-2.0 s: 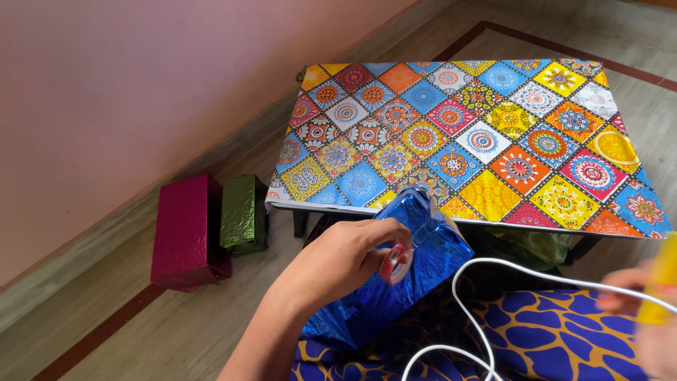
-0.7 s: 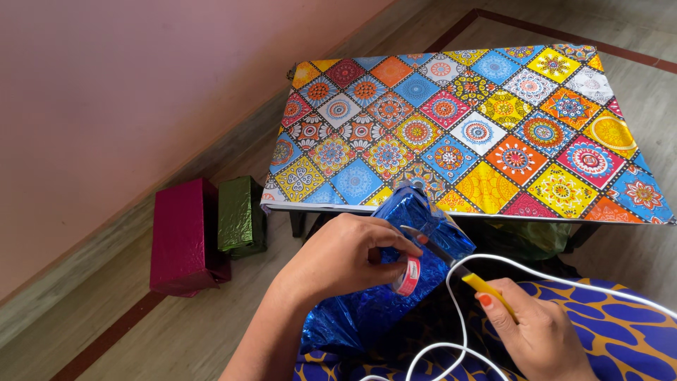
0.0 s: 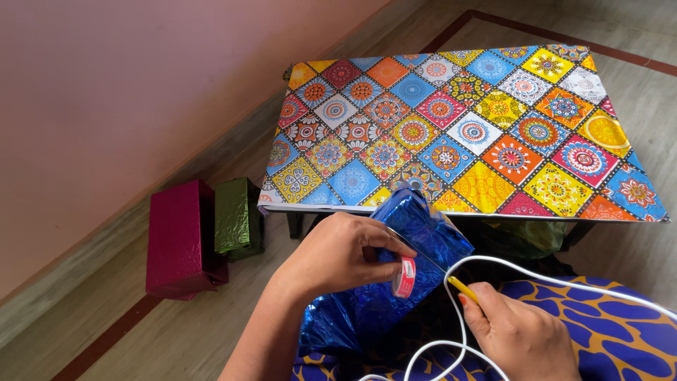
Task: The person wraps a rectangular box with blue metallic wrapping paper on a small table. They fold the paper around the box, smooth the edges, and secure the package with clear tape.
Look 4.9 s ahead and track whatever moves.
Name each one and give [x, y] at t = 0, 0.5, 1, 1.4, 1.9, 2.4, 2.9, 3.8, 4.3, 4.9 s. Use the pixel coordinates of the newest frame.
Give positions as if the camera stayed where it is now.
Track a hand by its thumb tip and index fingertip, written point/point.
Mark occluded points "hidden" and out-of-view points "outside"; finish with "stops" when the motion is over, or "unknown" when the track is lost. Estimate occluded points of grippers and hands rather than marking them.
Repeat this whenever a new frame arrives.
box wrapped in blue metallic paper: [386, 277] [386, 277] [413, 280] [395, 307] [407, 261] [407, 261] [407, 261] [407, 261] [407, 261] [422, 263]
clear tape roll with red core: [404, 277] [395, 290] [369, 283] [372, 288] [390, 248] [609, 248] [611, 248] [595, 242] [584, 237] [584, 237]
yellow-handled knife: [451, 278] [474, 255] [548, 216] [485, 259] [525, 251] [639, 277] [653, 275] [617, 257] [600, 271] [499, 265]
left hand: [400, 275]/[410, 257] [387, 284]/[404, 267] [368, 276]/[378, 261] [372, 284]/[383, 268] [380, 259]/[394, 221] [606, 239]/[611, 232] [623, 213]/[610, 175] [592, 204]/[605, 171] [558, 216]/[572, 176] [365, 287]/[328, 236]
right hand: [462, 299]/[473, 292] [485, 284]/[468, 264] [527, 241]/[515, 230] [468, 333]/[449, 264] [500, 268]/[492, 255] [587, 265]/[585, 250] [601, 257]/[609, 260] [581, 259]/[602, 258] [566, 264]/[573, 266] [479, 280]/[497, 250]

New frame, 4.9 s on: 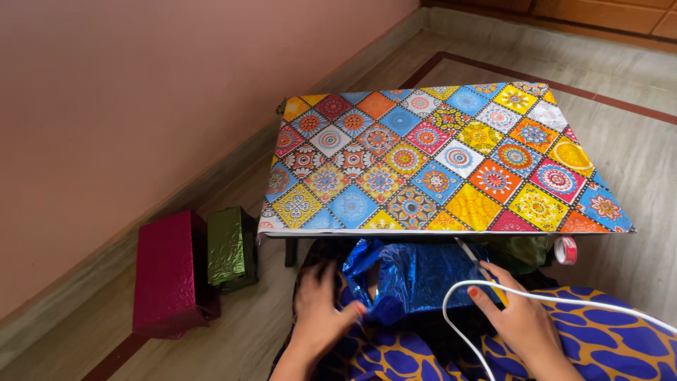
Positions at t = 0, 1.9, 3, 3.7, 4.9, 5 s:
box wrapped in blue metallic paper: [418, 279] [458, 137] [436, 151] [469, 156] [484, 174] [480, 171]
left hand: [365, 306]/[327, 258] [455, 185]/[396, 104] [434, 177]/[390, 118] [449, 207]/[418, 123] [465, 234]/[439, 147] [463, 243]/[433, 147]
right hand: [473, 292]/[485, 264] outside [513, 69]/[502, 66] [552, 172]/[518, 159] [518, 247]/[540, 151] [522, 231]/[536, 148]

